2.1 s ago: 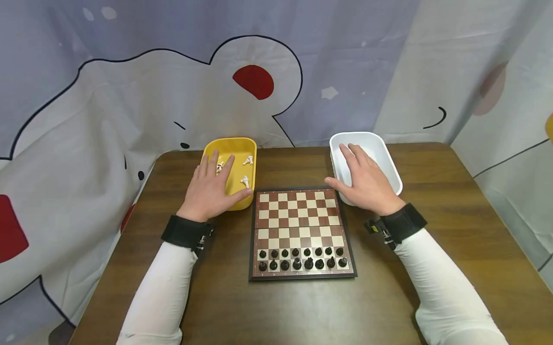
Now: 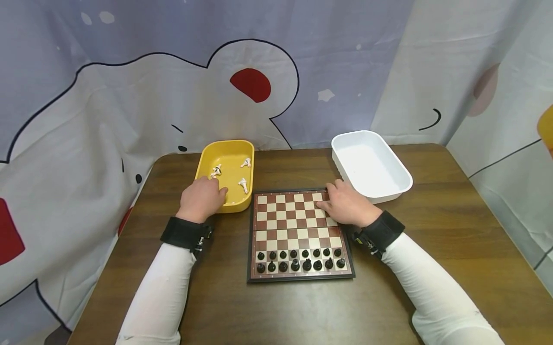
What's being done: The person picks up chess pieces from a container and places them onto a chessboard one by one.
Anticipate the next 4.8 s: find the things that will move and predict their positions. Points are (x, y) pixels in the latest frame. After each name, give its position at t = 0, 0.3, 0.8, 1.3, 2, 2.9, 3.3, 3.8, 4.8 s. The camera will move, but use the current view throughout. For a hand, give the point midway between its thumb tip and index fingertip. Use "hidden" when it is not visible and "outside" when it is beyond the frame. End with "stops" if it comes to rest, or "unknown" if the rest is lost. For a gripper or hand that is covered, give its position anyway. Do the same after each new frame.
right hand: (320, 194) (323, 194) (326, 193) (328, 190) stops

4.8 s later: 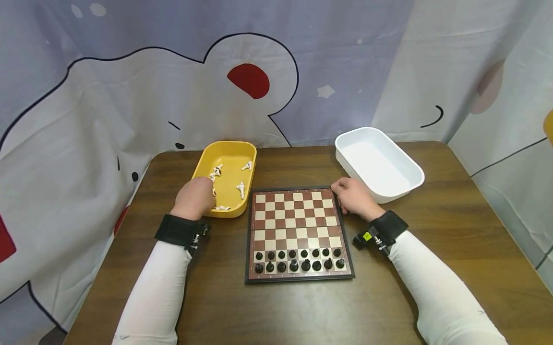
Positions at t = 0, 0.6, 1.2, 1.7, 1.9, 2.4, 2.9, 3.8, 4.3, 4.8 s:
tall white chess piece: hidden hidden hidden hidden hidden hidden hidden (222, 180) (224, 171) (227, 167)
left hand: (210, 195) (209, 200) (212, 206) (213, 211) (210, 212) (213, 213) (215, 211) (220, 179) (221, 168) (226, 167)

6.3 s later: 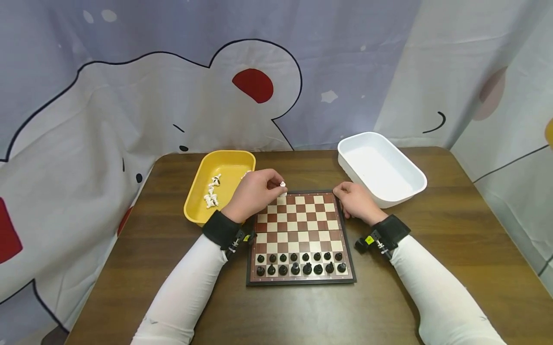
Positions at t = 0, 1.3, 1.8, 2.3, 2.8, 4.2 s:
tall white chess piece: (283, 186) (291, 196) stops
left hand: (282, 187) (290, 194) (290, 194) (290, 195) (278, 181) (222, 162)

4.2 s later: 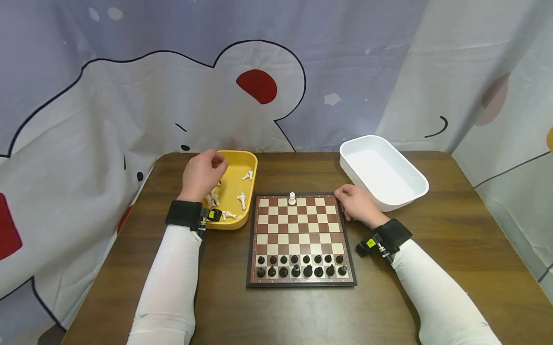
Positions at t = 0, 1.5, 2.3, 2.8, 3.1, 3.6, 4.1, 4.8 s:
small white chess piece: hidden hidden hidden hidden (220, 183) (222, 182) (223, 177) (229, 171)
left hand: (223, 162) (219, 194) (219, 192) (222, 187) (222, 184) (221, 182) (223, 176) (230, 172)

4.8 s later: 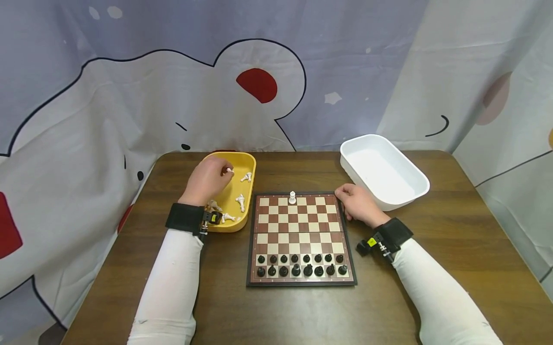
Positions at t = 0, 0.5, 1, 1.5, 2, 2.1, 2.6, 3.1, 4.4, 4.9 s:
small white chess piece: (229, 171) (243, 166) (269, 172) (289, 183) (301, 192) (303, 194) (309, 197) stops
left hand: (230, 172) (245, 169) (271, 175) (289, 185) (301, 192) (302, 193) (308, 197) (310, 199) (310, 198) (308, 188)

